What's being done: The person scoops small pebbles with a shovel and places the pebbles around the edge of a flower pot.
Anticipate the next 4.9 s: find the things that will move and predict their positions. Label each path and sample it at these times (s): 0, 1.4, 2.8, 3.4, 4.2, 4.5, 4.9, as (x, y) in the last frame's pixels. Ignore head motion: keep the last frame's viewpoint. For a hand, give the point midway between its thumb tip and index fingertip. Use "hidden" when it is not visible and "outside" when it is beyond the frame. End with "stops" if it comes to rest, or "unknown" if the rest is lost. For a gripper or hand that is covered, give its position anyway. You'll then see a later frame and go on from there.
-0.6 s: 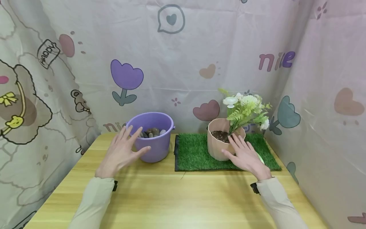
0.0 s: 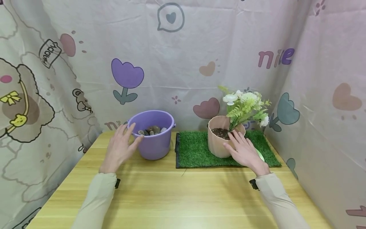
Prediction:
purple plastic bucket: (153, 134) (152, 134) (152, 140) (152, 148) (150, 148) (150, 152) (152, 158)
left hand: (133, 129) (125, 123) (125, 129) (124, 136) (124, 133) (123, 137) (122, 143)

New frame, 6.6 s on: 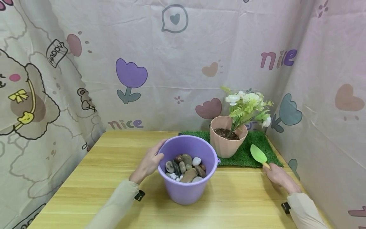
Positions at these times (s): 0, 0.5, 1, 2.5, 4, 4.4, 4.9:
purple plastic bucket: (187, 169) (192, 169) (195, 168) stops
green shovel with yellow handle: (264, 163) (265, 161) (269, 156) (223, 146) (207, 154) (206, 158) (204, 157)
small reddish-brown pebble: (179, 158) (179, 158) (179, 158) (179, 158) (179, 158) (179, 158) (186, 156)
left hand: (162, 147) (166, 146) (169, 145) stops
right hand: (264, 170) (265, 166) (269, 162) (227, 152) (210, 159) (209, 161) (206, 160)

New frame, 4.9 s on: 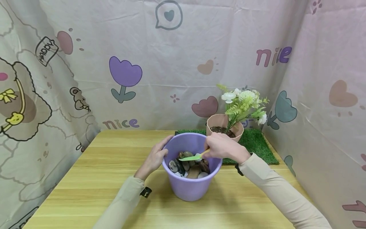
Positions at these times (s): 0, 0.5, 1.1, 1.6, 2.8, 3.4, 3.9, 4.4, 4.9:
green shovel with yellow handle: (200, 156) (199, 153) (201, 147) (202, 143) (205, 144) (216, 136) (228, 126) (234, 126) (233, 127)
small reddish-brown pebble: (182, 155) (182, 151) (181, 144) (181, 141) (184, 142) (196, 133) (210, 121) (217, 121) (220, 123)
right hand: (203, 158) (202, 155) (204, 150) (204, 146) (207, 146) (219, 140) (231, 129) stops

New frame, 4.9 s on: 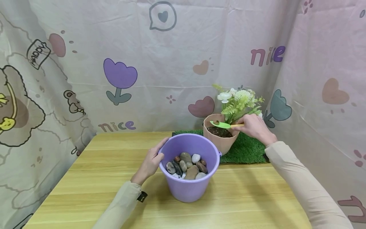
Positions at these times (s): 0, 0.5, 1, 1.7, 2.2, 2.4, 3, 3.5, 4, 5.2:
green shovel with yellow handle: (230, 127) (230, 127) (229, 127) (224, 127) (220, 128) (217, 130) (211, 136) (208, 143) (206, 150) (204, 152)
white pebble: (196, 158) (196, 158) (196, 158) (196, 158) (196, 158) (196, 158) (196, 158) (196, 158) (196, 158) (191, 151)
right hand: (230, 130) (230, 131) (229, 131) (226, 132) (223, 133) (219, 134) (214, 140) (211, 146) (210, 153) (203, 151)

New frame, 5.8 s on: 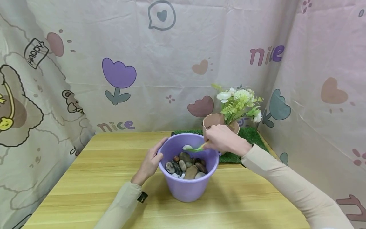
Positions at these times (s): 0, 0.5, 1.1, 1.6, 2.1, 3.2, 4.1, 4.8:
green shovel with yellow handle: (201, 149) (201, 147) (200, 147) (199, 147) (199, 146) (202, 146) (210, 142) (223, 131)
white pebble: (187, 148) (182, 146) (180, 144) (179, 142) (179, 141) (181, 142) (188, 137) (204, 124)
right hand: (203, 149) (203, 150) (203, 149) (202, 149) (202, 148) (205, 149) (213, 145) (227, 133)

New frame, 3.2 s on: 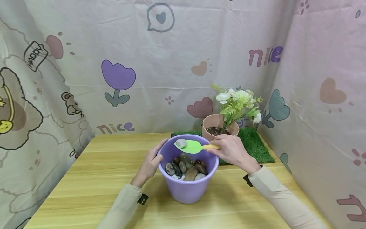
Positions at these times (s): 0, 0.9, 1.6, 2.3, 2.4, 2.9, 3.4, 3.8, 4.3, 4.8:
green shovel with yellow handle: (202, 148) (210, 143) (223, 132) (227, 130) (227, 130) (224, 131) (223, 130) (225, 130) (223, 128) (217, 129)
white pebble: (181, 143) (187, 139) (203, 126) (212, 126) (212, 126) (211, 127) (214, 131) stops
right hand: (205, 150) (213, 146) (227, 134) (231, 134) (231, 134) (228, 134) (227, 133) (227, 133) (228, 134) (219, 133)

